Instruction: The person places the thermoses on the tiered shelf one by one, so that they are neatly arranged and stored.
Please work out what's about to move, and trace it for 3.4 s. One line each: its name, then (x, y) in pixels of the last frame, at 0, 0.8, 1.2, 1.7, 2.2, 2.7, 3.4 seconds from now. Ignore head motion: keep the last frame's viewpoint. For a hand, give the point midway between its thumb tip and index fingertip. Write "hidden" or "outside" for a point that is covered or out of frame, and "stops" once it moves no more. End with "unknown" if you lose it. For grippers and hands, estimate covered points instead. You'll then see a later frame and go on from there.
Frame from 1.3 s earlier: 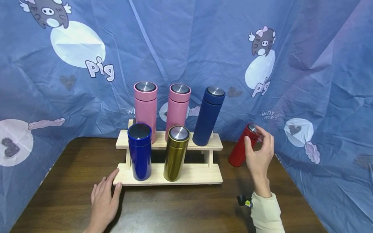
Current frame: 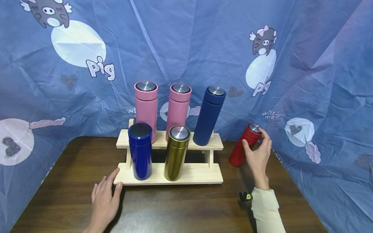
red thermos with silver top: (245, 144) (244, 145) (244, 145) (245, 144) (240, 147) (222, 153) hidden
right hand: (247, 134) (247, 134) (247, 134) (248, 132) (245, 135) (227, 140) unknown

